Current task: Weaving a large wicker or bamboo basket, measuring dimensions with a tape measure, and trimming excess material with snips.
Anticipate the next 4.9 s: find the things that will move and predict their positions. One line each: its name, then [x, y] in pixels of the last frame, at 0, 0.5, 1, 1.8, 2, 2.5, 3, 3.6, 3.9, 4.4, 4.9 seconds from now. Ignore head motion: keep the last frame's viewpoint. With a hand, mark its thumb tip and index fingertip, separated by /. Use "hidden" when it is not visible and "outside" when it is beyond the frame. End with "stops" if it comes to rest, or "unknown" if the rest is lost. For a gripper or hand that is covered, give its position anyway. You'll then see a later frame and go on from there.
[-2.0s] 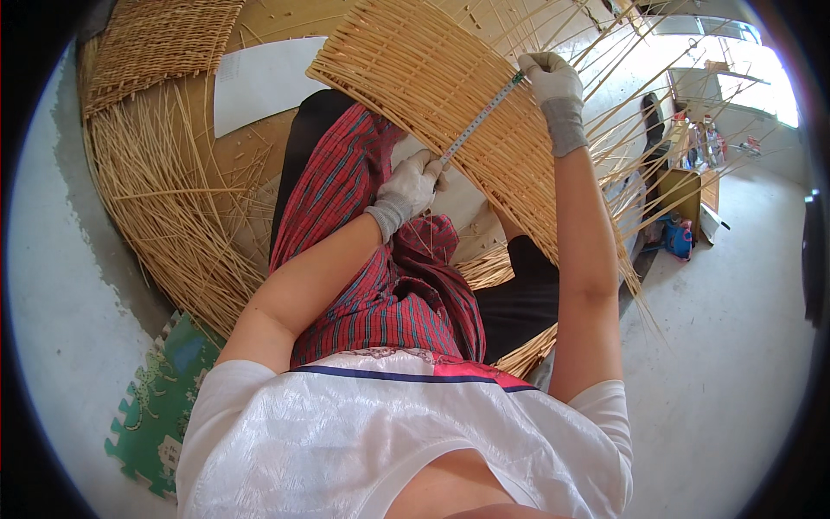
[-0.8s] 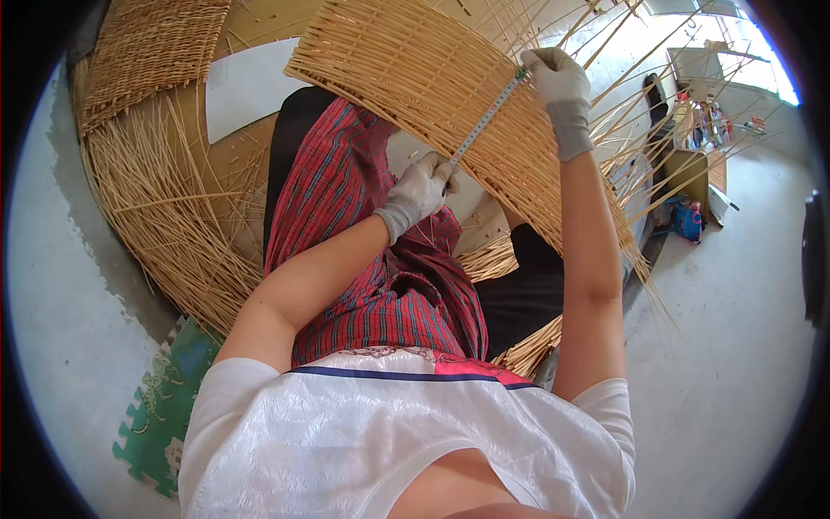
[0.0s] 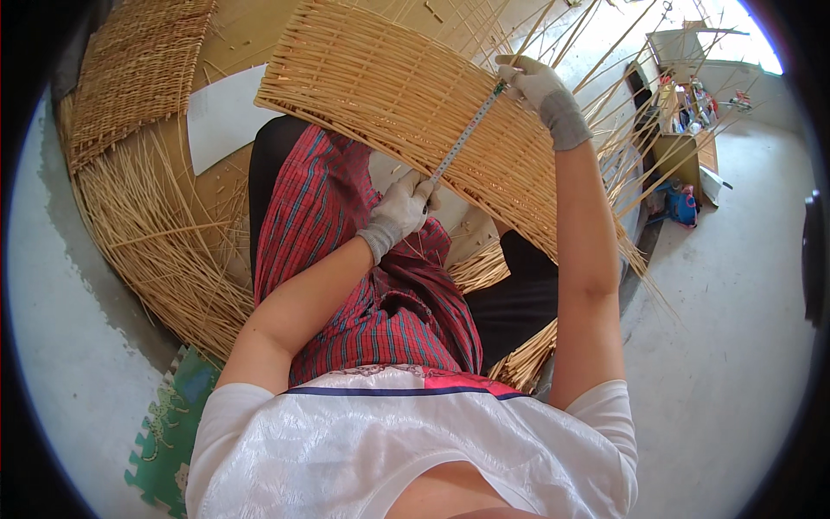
rectangular wicker basket: [421, 110] [426, 113] [467, 131] [454, 126] [444, 126] [492, 163] [497, 167] [503, 160] [531, 187] [543, 205] [716, 298]
tape measure: [425, 192] [426, 193] [426, 201] [506, 169] [509, 124] [643, 245] [621, 249] [622, 232] [511, 269] [488, 262] [591, 307]
left hand: [430, 182]/[435, 191] [428, 183]/[432, 193] [423, 189]/[429, 198] outside outside outside outside outside [516, 87]/[534, 79] [597, 192]/[568, 177] [753, 215]/[744, 175]
right hand: [501, 70]/[502, 63] [499, 65]/[499, 59] [485, 123]/[486, 118] [475, 136]/[465, 146] [484, 111]/[478, 121] [619, 223]/[616, 219] [616, 235]/[615, 234] [618, 238]/[616, 231] [488, 260]/[477, 259] [484, 224]/[476, 222] [607, 250]/[600, 242]

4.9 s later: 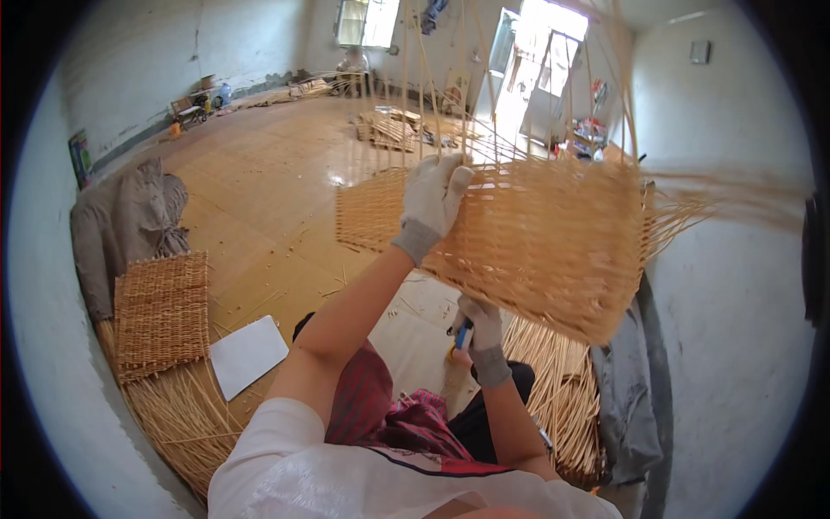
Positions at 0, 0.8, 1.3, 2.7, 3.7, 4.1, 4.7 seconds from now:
rectangular wicker basket: [512, 234] [428, 213] [401, 235] [440, 287] [453, 286] [440, 303] [389, 288]
tape measure: [463, 335] [416, 443] hidden [457, 465] stops
left hand: [462, 176]/[455, 169] [382, 228]/[360, 224] [363, 244]/[358, 242] [356, 318]/[365, 319] [347, 191]/[375, 200] [315, 221]/[339, 222] [333, 281]/[298, 256]
right hand: [464, 300]/[461, 301] [403, 429]/[406, 431] [589, 355]/[577, 347] [529, 239]/[531, 241] [542, 221]/[545, 207] [544, 233]/[551, 229] [474, 230]/[482, 229]

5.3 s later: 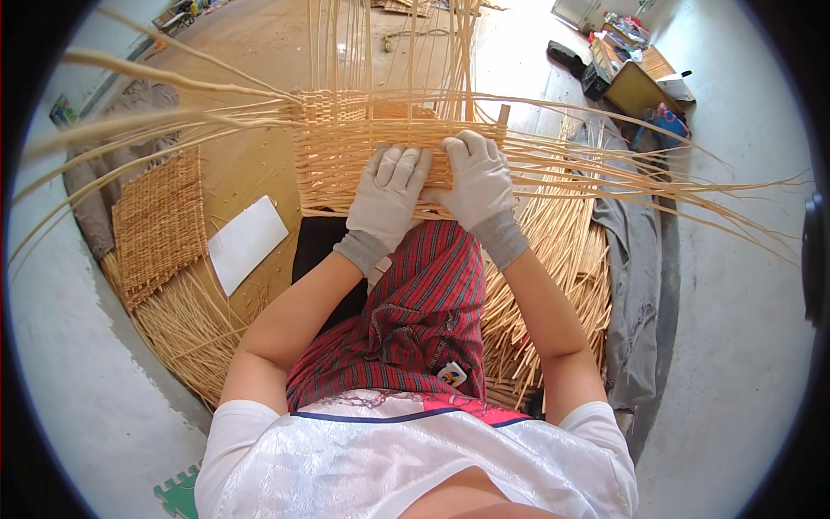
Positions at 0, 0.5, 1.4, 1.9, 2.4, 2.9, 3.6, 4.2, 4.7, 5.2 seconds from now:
rectangular wicker basket: [396, 153] [396, 152] [392, 159] [392, 157] [387, 184] stops
tape measure: [451, 375] [451, 375] [451, 375] [456, 369] [450, 316] [415, 317] [510, 237] [432, 168] [538, 148] [533, 181]
left hand: [419, 213]/[430, 154] [392, 158]/[382, 120] [379, 139]/[364, 114] [352, 221]/[365, 191] [357, 260]/[368, 239] [420, 320]/[426, 312] [271, 217]/[281, 209] [298, 152]/[307, 149] [302, 154]/[306, 151] [297, 161]/[297, 153]
right hand: [428, 191]/[448, 142] [420, 165]/[444, 120] [429, 223]/[435, 178] [445, 379]/[450, 361] [451, 294]/[434, 300] [407, 329]/[403, 283] [497, 242]/[496, 251] [417, 164]/[435, 170] [523, 147]/[533, 158] [522, 175]/[526, 184]

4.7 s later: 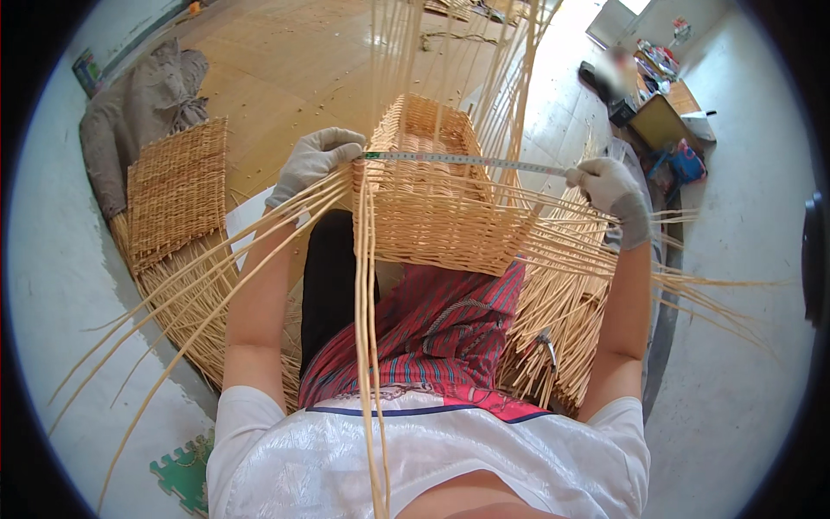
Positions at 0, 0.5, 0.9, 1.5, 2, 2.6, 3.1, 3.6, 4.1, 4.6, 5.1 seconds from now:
tape measure: [584, 179] [574, 206] [572, 209] [475, 337] [476, 346] [476, 356] stops
left hand: [360, 145]/[363, 143] [353, 151]/[352, 142] [349, 149]/[349, 140] [361, 214]/[343, 192] [351, 222]/[348, 209] [349, 241]/[337, 219] [404, 202]/[381, 152] [409, 206]/[380, 154] [408, 203]/[415, 161] [414, 203]/[418, 161] [444, 230]/[468, 190]
right hand: [566, 173]/[571, 184] [559, 198]/[560, 206] [553, 200]/[553, 207] [447, 351]/[455, 343] [310, 303]/[285, 276] [471, 209]/[479, 201] [454, 212]/[443, 215] [413, 101]/[415, 91] [496, 194]/[498, 184] [514, 232]/[522, 219] [537, 197]/[556, 163]

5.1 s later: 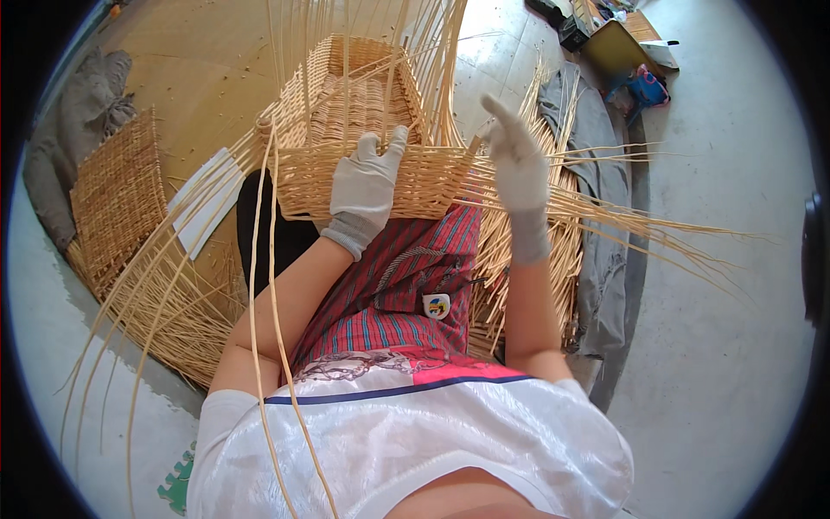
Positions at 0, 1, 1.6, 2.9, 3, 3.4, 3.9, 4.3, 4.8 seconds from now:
rectangular wicker basket: [363, 140] [364, 145] [352, 127] [353, 130] [369, 130] [371, 130] [378, 130] [371, 143] [377, 139]
left hand: [379, 171]/[399, 123] [257, 186]/[254, 186] [204, 161]/[202, 134] [354, 144]/[351, 141] [368, 137]/[363, 148] [415, 152]/[426, 113] [340, 200]/[328, 165] [294, 192]/[271, 153] [292, 190]/[268, 150]
right hand: [477, 119]/[497, 79] [318, 234]/[301, 202] [449, 114]/[427, 138] [441, 142]/[434, 133] [415, 104]/[419, 87] [487, 139]/[491, 123] [314, 97]/[356, 87] [317, 81]/[339, 91] [318, 99]/[361, 60]

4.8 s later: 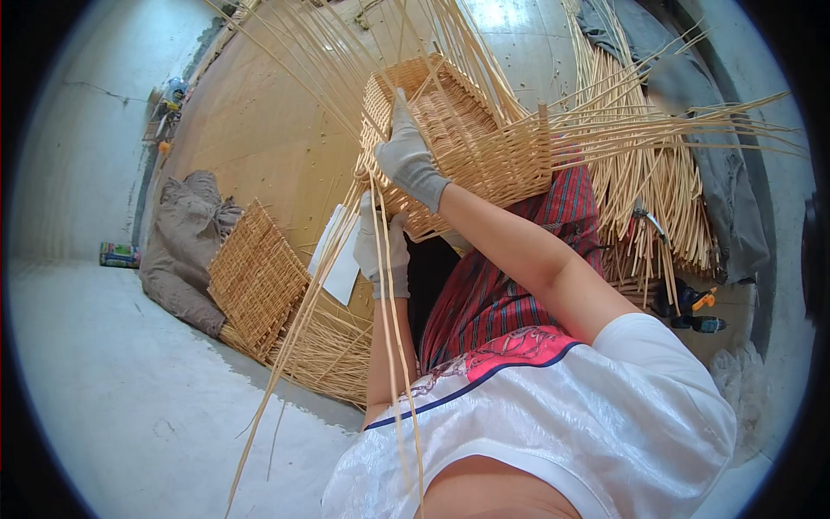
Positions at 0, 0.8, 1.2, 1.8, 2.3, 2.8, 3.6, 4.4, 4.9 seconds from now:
rectangular wicker basket: [451, 145] [439, 149] [450, 151] [438, 150] [441, 148] [441, 149] [422, 154] [435, 147] [440, 146]
left hand: [403, 217]/[367, 194] [405, 199]/[382, 176] [414, 159]/[406, 154] [481, 171]/[476, 128] [380, 207]/[374, 206] [363, 212]/[356, 207] [401, 182]/[379, 166] [446, 181]/[437, 148] [501, 152]/[514, 114]
right hand: [384, 138]/[397, 90] [487, 137]/[474, 141] [413, 106]/[399, 85] [504, 96]/[490, 49] [626, 120]/[623, 111] [623, 113]/[616, 89] [451, 138]/[445, 129] [467, 87]/[457, 54] [579, 56]/[572, 44]

